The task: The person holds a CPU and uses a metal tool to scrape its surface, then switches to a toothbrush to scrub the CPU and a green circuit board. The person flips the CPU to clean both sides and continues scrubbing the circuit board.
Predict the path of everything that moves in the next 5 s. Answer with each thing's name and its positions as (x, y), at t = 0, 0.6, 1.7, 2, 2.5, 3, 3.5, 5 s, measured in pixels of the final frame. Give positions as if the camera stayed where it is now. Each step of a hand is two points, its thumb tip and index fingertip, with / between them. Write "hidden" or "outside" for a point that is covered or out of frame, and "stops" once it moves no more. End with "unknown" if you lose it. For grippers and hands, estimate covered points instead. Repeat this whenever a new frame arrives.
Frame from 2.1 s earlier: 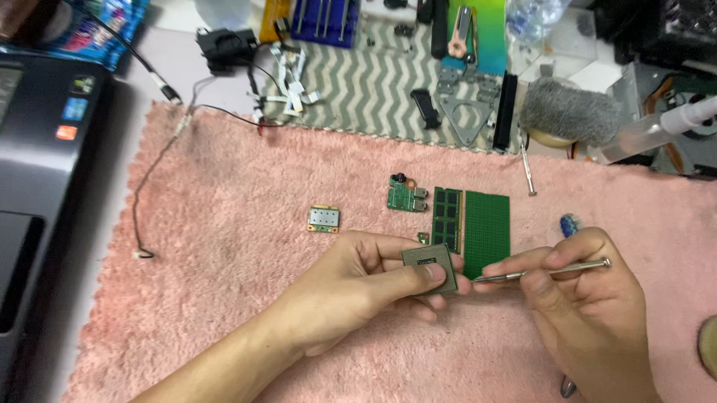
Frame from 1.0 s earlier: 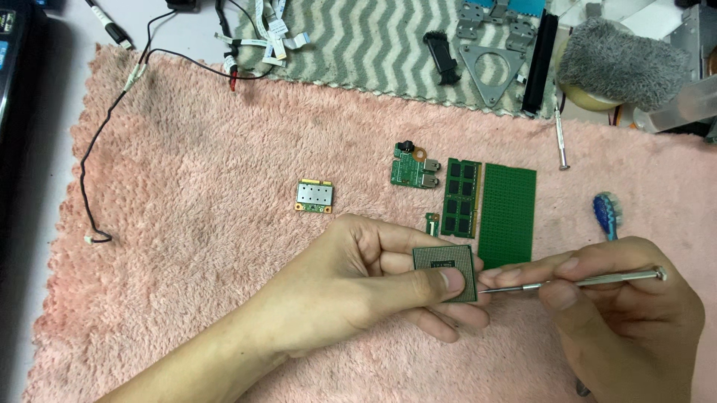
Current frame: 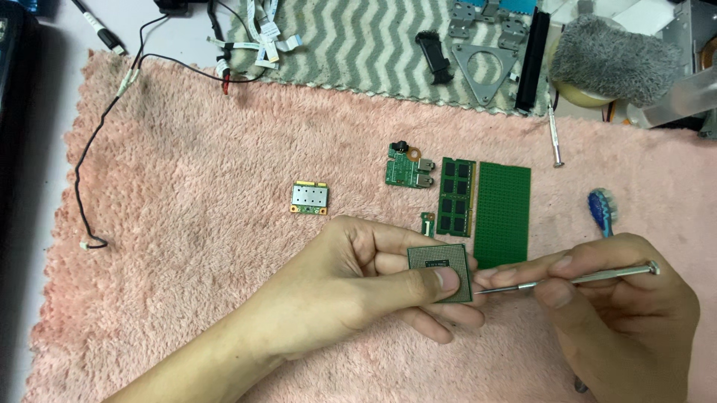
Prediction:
square green CPU: (439, 273) (440, 273) (441, 274) (442, 273) (464, 248) (469, 252) (478, 267) (489, 307)
silver precision screwdriver: (566, 280) (565, 281) (564, 283) (567, 282) (589, 259) (595, 259) (601, 255) (569, 247)
left hand: (457, 283)/(489, 271) (459, 278)/(488, 275) (461, 283)/(488, 278) (460, 282)/(486, 265) (426, 233)/(471, 216) (437, 248)/(478, 221) (466, 275)/(498, 249) (483, 310)/(516, 299)
right hand: (544, 278)/(559, 269) (542, 278)/(560, 272) (541, 280)/(562, 276) (544, 280)/(564, 272) (567, 258)/(576, 255) (565, 255)/(575, 254) (579, 255)/(589, 240) (552, 257)/(543, 205)

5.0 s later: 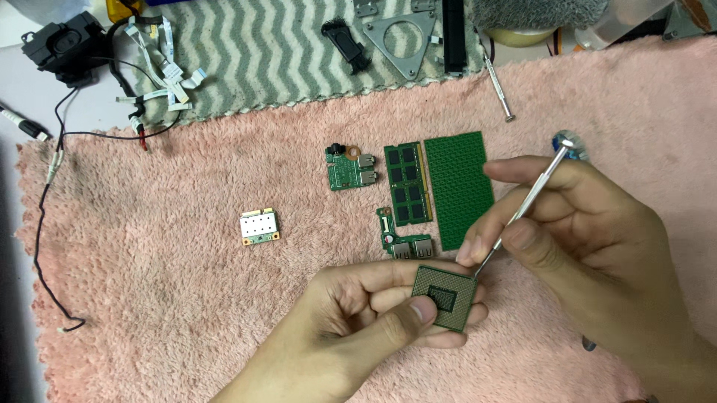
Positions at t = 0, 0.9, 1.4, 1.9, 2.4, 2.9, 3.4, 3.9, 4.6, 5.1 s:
silver precision screwdriver: (521, 210) (516, 218) (517, 217) (516, 216) (514, 217) (514, 216) (512, 217) (511, 219) (514, 224) (514, 224)
right hand: (504, 226)/(488, 171) (495, 235)/(490, 198) (497, 232)/(494, 201) (497, 231)/(494, 205) (494, 234)/(492, 204) (490, 233)/(486, 204) (489, 237)/(486, 208) (486, 240)/(482, 209) (487, 250)/(481, 219) (490, 248)/(478, 221)

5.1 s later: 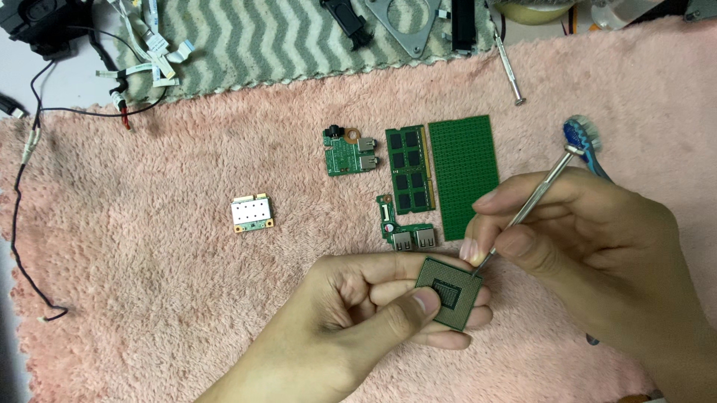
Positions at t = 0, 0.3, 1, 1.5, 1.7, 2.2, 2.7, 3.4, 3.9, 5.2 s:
square green CPU: (446, 293) (446, 291) (441, 283) (440, 282) (436, 269) (426, 251) (424, 252) (440, 288) stops
silver precision screwdriver: (523, 213) (530, 201) (542, 196) (538, 198) (537, 198) (535, 197) (533, 197) (536, 198) (530, 206) (529, 205)
left hand: (440, 295)/(483, 283) (437, 294)/(480, 275) (432, 288)/(475, 266) (433, 287)/(475, 266) (429, 281)/(472, 256) (389, 252)/(441, 230) (392, 253)/(445, 233) (426, 285)/(472, 260) (430, 285)/(475, 272) (430, 286)/(474, 270)
right hand: (496, 238)/(484, 209) (506, 225)/(493, 199) (519, 210)/(503, 188) (516, 215)/(502, 190) (515, 213)/(502, 190) (514, 212)/(501, 187) (512, 213)/(502, 186) (514, 214)/(510, 184) (508, 222)/(502, 196) (507, 220)/(500, 192)

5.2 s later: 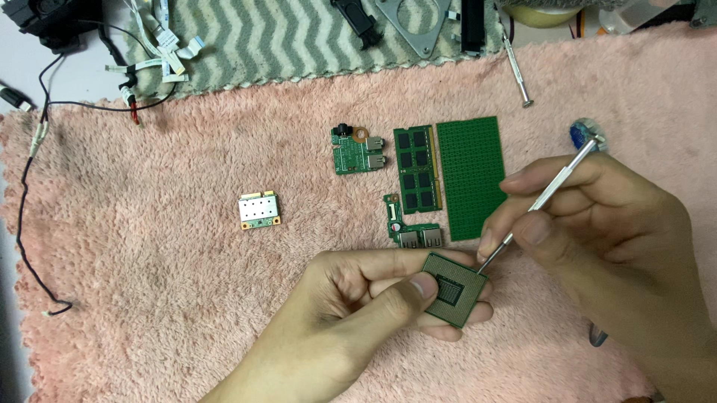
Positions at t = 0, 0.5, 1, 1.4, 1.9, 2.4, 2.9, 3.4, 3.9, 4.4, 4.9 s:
square green CPU: (450, 290) (449, 290) (449, 292) (450, 292) (449, 292) (450, 291) (440, 258) (437, 254) (439, 260) (445, 276) (448, 285)
silver precision screwdriver: (537, 206) (534, 207) (528, 212) (529, 213) (530, 209) (535, 210) (553, 180) (553, 176) (551, 186) (541, 200) (528, 212)
left hand: (439, 284)/(482, 269) (437, 284)/(480, 263) (438, 285)/(482, 266) (437, 282)/(484, 263) (436, 284)/(486, 262) (439, 284)/(483, 262) (411, 255)/(461, 239) (402, 251)/(456, 235) (404, 252)/(459, 241) (413, 260)/(471, 249) (419, 265)/(472, 250)
right hand: (514, 220)/(508, 192) (513, 225)/(506, 194) (505, 231)/(501, 201) (506, 231)/(503, 201) (504, 228)/(496, 198) (509, 227)/(507, 195) (538, 194)/(530, 166) (539, 186)/(529, 160) (532, 198)/(527, 171) (513, 217)/(516, 186) (504, 230)/(502, 198)

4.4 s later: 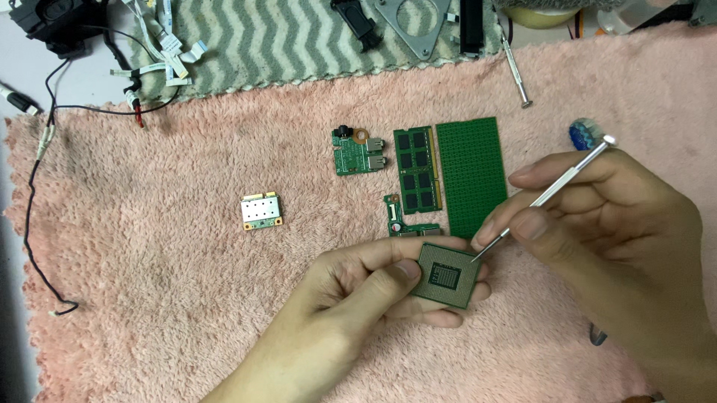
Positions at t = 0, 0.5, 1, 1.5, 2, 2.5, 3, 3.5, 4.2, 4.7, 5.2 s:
square green CPU: (445, 275) (448, 285) (448, 288) (449, 281) (450, 283) (450, 286) (454, 293) stops
silver precision screwdriver: (540, 200) (528, 212) (530, 210) (540, 198) (539, 202) (531, 209) (523, 214) (520, 217) (519, 218) (518, 218) (523, 215)
left hand: (413, 260)/(470, 249) (419, 265)/(472, 250) (420, 266)/(472, 250) (435, 285)/(471, 249) (436, 288)/(469, 251) (439, 290)/(470, 250) stops
right hand: (513, 217)/(516, 186) (504, 230)/(502, 199) (506, 226)/(505, 196) (515, 213)/(509, 181) (515, 218)/(509, 186) (506, 225)/(502, 195) (500, 230)/(489, 200) (499, 234)/(488, 207) (499, 232)/(482, 213) (499, 235)/(479, 212) (503, 229)/(485, 206)

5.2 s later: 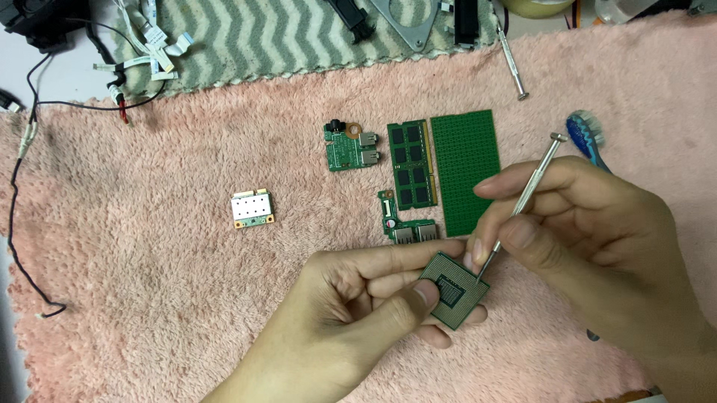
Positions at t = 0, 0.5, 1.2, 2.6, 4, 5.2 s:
square green CPU: (450, 291) (443, 276) (411, 257) (411, 255) (413, 241) (413, 249)
silver precision screwdriver: (519, 209) (537, 199) (552, 185) (551, 198) stops
left hand: (435, 291)/(472, 246) (415, 263)/(455, 240) (342, 220)/(411, 228) (366, 242)/(406, 222) (375, 245)/(432, 223) (329, 202)/(440, 227)
right hand: (498, 224)/(479, 200) (524, 216)/(499, 180) (540, 200)/(520, 166) (536, 214)/(516, 178) stops

